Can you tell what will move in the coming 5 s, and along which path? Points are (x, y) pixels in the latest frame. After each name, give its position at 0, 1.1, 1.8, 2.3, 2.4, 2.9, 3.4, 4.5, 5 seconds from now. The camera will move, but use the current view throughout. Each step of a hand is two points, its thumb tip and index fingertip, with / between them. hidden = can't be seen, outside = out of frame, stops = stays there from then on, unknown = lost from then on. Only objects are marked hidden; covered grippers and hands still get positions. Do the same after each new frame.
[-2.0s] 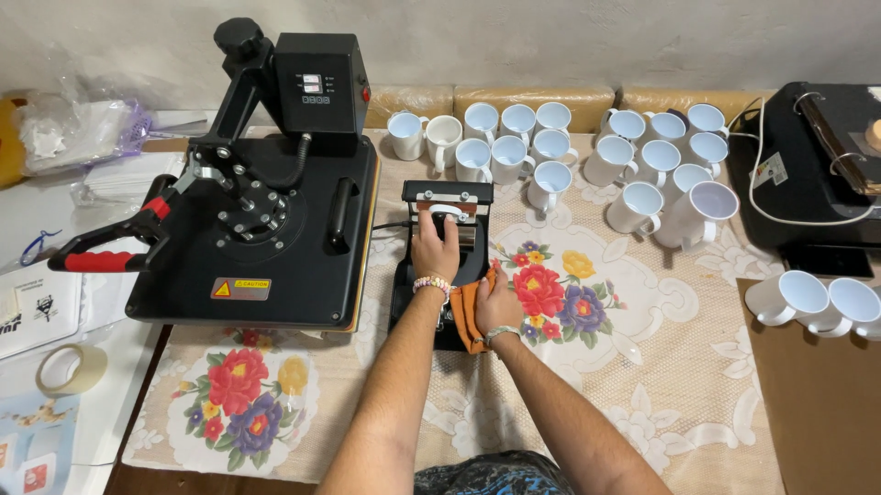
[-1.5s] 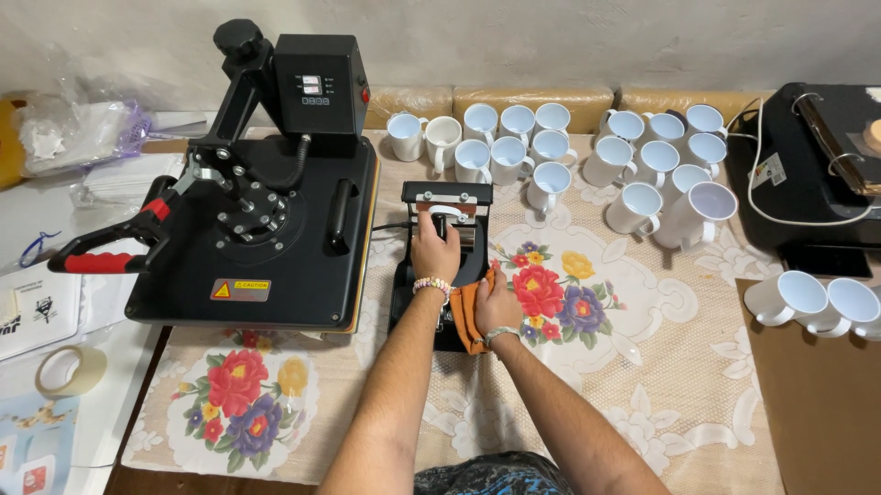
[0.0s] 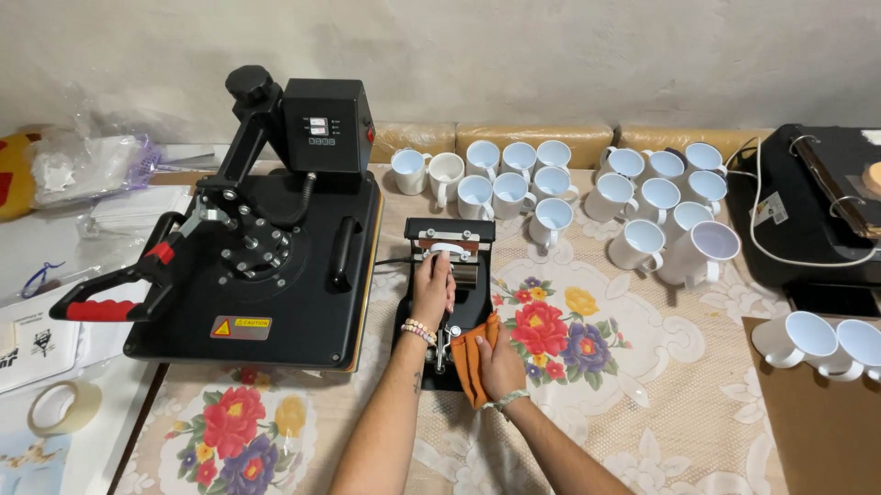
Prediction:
left hand: (444, 252)/(450, 274) (446, 256)/(452, 277) (420, 260)/(452, 272) (439, 257)/(453, 273) (446, 258)/(453, 275) (457, 260)/(455, 273) (459, 262)/(456, 270) (439, 265)/(451, 272) (436, 262)/(451, 272)

